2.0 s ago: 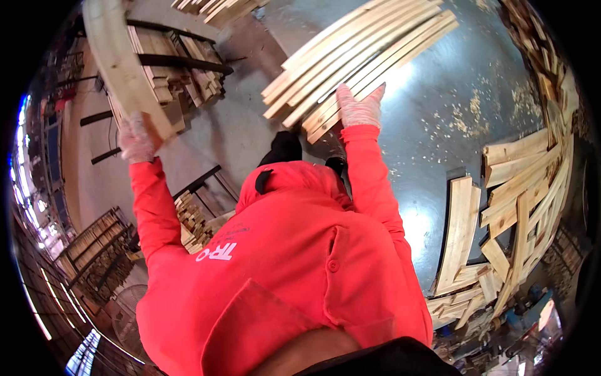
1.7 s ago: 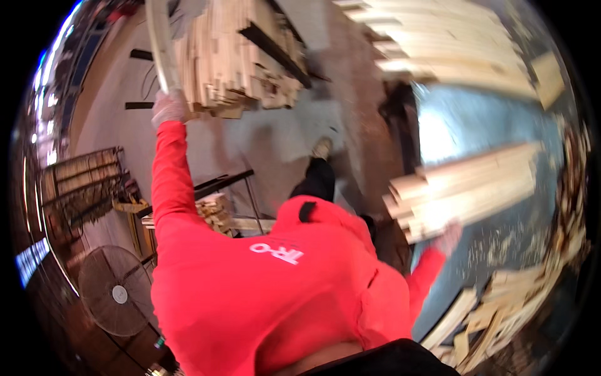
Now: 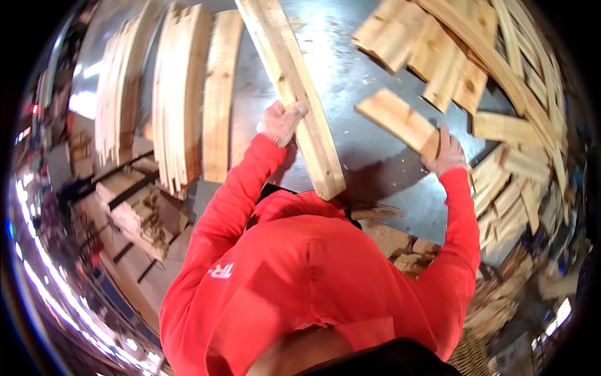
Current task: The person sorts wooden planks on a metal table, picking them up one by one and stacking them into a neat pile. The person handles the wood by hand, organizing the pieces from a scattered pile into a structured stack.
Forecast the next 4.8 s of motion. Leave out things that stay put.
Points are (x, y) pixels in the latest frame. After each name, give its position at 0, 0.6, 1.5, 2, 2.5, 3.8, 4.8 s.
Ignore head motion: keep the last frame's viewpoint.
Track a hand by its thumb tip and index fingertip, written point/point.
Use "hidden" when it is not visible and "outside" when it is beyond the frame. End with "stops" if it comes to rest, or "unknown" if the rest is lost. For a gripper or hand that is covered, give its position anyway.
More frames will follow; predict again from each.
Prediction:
bunch of pale planks: (293, 86) (280, 82) hidden hidden hidden hidden hidden
knotty plank: (220, 96) (204, 85) hidden hidden hidden hidden hidden
pinkish plank: hidden hidden (320, 37) (387, 137) (427, 214) hidden hidden
bunch of orange-toned planks: hidden hidden outside (327, 5) (382, 57) (420, 166) (239, 123)
long tan plank: hidden hidden (460, 9) (460, 9) (460, 9) (460, 9) (299, 99)
left hand: (302, 109)/(296, 109) (224, 125)/(195, 110) (238, 29)/(223, 3) (281, 28)/outside (341, 72)/(351, 31) (396, 143)/(404, 141) (239, 106)/(243, 114)
right hand: (423, 154)/(442, 119) (270, 113)/(288, 77) (308, 69)/(329, 42) (364, 171)/(364, 150) (376, 246)/(382, 233) (420, 207)/(434, 181) (256, 131)/(263, 95)

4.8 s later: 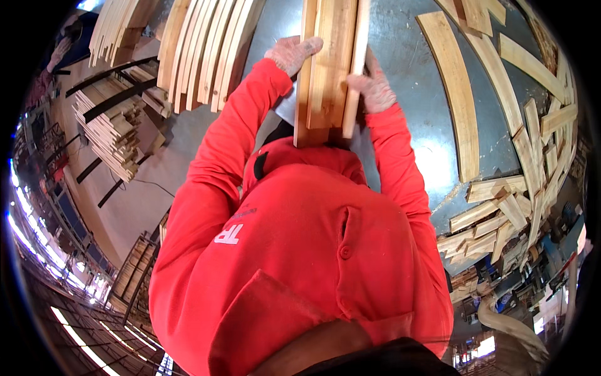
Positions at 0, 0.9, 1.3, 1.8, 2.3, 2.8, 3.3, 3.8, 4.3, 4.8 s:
bunch of orange-toned planks: (324, 61) outside (358, 46) (362, 61) hidden hidden hidden hidden hidden hidden
long tan plank: (455, 94) (455, 94) (433, 116) hidden hidden hidden hidden hidden hidden hidden
long orange-toned plank: hidden hidden hidden hidden hidden hidden outside (516, 62) (540, 90) (529, 60)
bunch of wide planks: outside outside outside outside outside outside outside outside (495, 68) outside
thin pale plank: hidden hidden hidden hidden hidden hidden (268, 61) (268, 61) (268, 61) (357, 107)
left hand: (322, 42)/(312, 50) (226, 63)/(254, 43) (341, 55)/(336, 36) (349, 73)/(345, 52) unknown
right hand: (335, 78)/(350, 45) (409, 63)/(450, 57) (447, 71)/(455, 59) (394, 7)/(405, 3) outside (452, 9)/(486, 7) (450, 38)/(485, 30) (441, 75)/(453, 82) (479, 105)/(500, 127) (378, 97)/(409, 98)

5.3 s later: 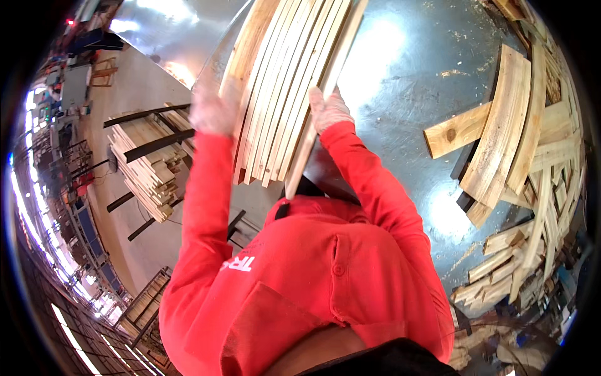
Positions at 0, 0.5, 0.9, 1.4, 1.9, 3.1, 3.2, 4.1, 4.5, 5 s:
stack of planks on edge: (280, 85) (293, 87) (244, 43) (168, 10) (189, 24) (202, 25) (202, 25) (202, 25) hidden hidden
bunch of wide planks: (498, 127) (498, 127) (498, 127) (498, 127) (498, 127) (390, 110) (375, 86) (304, 129) hidden hidden
orange-toned plank: hidden hidden (440, 4) (440, 4) (440, 4) (440, 4) (440, 4) (306, 72) (266, 66) hidden
pale knotty plank: hidden hidden hidden hidden hidden hidden (417, 129) (417, 129) (353, 69) hidden
long pale plank: hidden hidden hidden hidden hidden (446, 150) (446, 150) (446, 150) (446, 150) (408, 89)
left hand: (241, 91)/(223, 85) (268, 64)/(259, 52) (200, 41)/(213, 32) (129, 36)/(152, 19) (164, 51)/(162, 49) (376, 155)/(384, 146) (348, 125)/(358, 116) (308, 98)/(308, 98) (264, 106)/(262, 99) (313, 109)/(300, 90)
right hand: (312, 92)/(333, 80) (354, 36)/(362, 39) outside outside (182, 67)/(196, 53) (466, 196)/(477, 192) (474, 169)/(493, 166) (332, 117)/(375, 103) (319, 107)/(358, 88) (399, 155)/(438, 129)

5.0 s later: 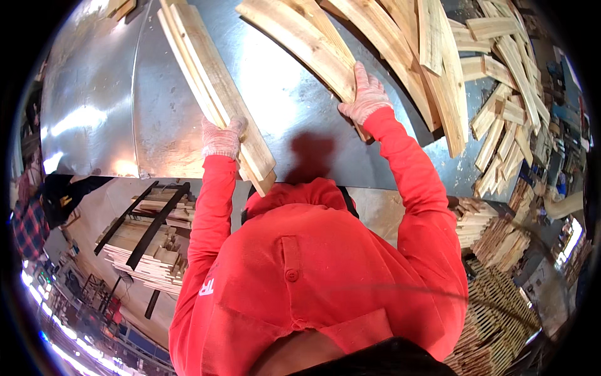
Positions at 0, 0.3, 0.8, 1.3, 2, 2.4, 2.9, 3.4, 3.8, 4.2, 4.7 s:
long pale plank: (305, 49) (275, 75) hidden hidden hidden hidden hidden hidden hidden hidden hidden
stack of planks on edge: (214, 89) (207, 92) (204, 75) (204, 74) (202, 76) (206, 91) (188, 78) (181, 91) stops
long orange-toned plank: (446, 94) (446, 94) (446, 94) (405, 71) (397, 45) hidden hidden hidden hidden hidden hidden
narrow pale plank: (430, 33) (430, 33) (430, 33) (440, 41) (443, 59) hidden hidden hidden hidden hidden hidden
reddish plank: hidden hidden hidden hidden hidden (379, 69) (397, 66) (233, 54) stops
bunch of pale planks: hidden hidden hidden hidden hidden hidden hidden (267, 32) (267, 54) (259, 65) (283, 51)
left hand: (240, 121)/(220, 112) (215, 111)/(194, 107) (231, 129)/(182, 114) (219, 129)/(176, 110) (228, 127)/(181, 114) (241, 136)/(189, 118) (199, 153)/(158, 133) (276, 75)/(271, 72) (279, 92)/(270, 88) (268, 114)/(258, 108) (288, 114)/(279, 105)
right hand: (341, 108)/(360, 63) (273, 117)/(270, 112) (323, 34)/(357, 12) (416, 70)/(422, 51) (396, 104)/(417, 86) (231, 98)/(248, 66) (401, 62)/(405, 51) (375, 40)/(382, 25) (306, 3)/outside (350, 14)/(348, 3) (295, 118)/(308, 86)

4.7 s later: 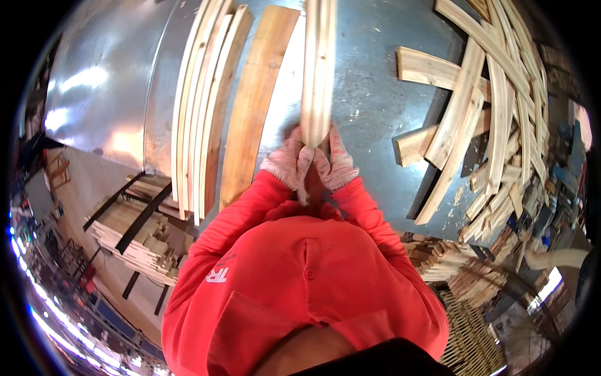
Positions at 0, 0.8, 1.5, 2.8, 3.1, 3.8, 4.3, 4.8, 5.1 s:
stack of planks on edge: (205, 108) (208, 103) (186, 84) (186, 84) (186, 84) (186, 84) (207, 100) (207, 125) (231, 94)
long pale plank: hidden hidden outside (343, 79) (343, 118) (309, 123) hidden hidden hidden
pinkish plank: hidden hidden (424, 85) (412, 126) (373, 111) hidden hidden hidden hidden
bunch of pale planks: hidden hidden hidden (407, 223) (407, 223) (394, 155) (375, 161) (325, 124) hidden
left hand: (310, 148)/(301, 134) (172, 144)/(167, 133) (392, 84)/(377, 49) (337, 110)/(328, 98) (348, 124)/(345, 114) (308, 127)/(278, 108) (252, 140)/(233, 116) (273, 159)/(256, 145) (256, 170)/(232, 144)
right hand: (314, 151)/(333, 120) (230, 171)/(242, 129) (458, 149)/(463, 137) (414, 158)/(427, 147) (383, 163)/(391, 154) (375, 217)/(406, 189) (379, 187)/(370, 167) (304, 141)/(301, 136) (348, 119)/(375, 87)

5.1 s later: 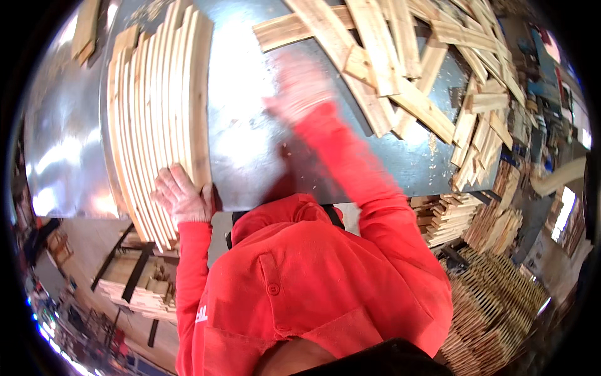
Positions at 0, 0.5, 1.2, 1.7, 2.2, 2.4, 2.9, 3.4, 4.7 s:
stack of planks on edge: (160, 122) (187, 77) (187, 77) (187, 77) (187, 77) (187, 77) (187, 77) (191, 114) (185, 91)
long pale plank: (343, 61) (337, 54) (264, 76) (219, 43) hidden hidden hidden hidden hidden
pair of wide planks: (376, 42) (386, 42) (443, 109) (442, 110) (431, 115) (442, 98) (247, 81) hidden hidden
tan plank: hidden hidden outside outside outside (309, 34) (219, 87) hidden hidden
long tan plank: hidden hidden (420, 11) (420, 11) (420, 11) (420, 11) (420, 11) (357, 85) hidden
left hand: (206, 184)/(173, 166) (341, 48)/(300, 50) (259, 30)/(243, 24) (315, 16)/outside (329, 27)/(295, 27) (311, 84)/(288, 81) (243, 158)/(217, 147) (228, 175)/(201, 155) (244, 152)/(203, 125)
right hand: (267, 103)/(286, 63) (404, 98)/(426, 65) (446, 142)/(414, 129) (429, 145)/(417, 127) (411, 161)/(406, 144) (418, 137)/(417, 120) (240, 132)/(247, 110) (320, 134)/(347, 106) (242, 169)/(246, 136)

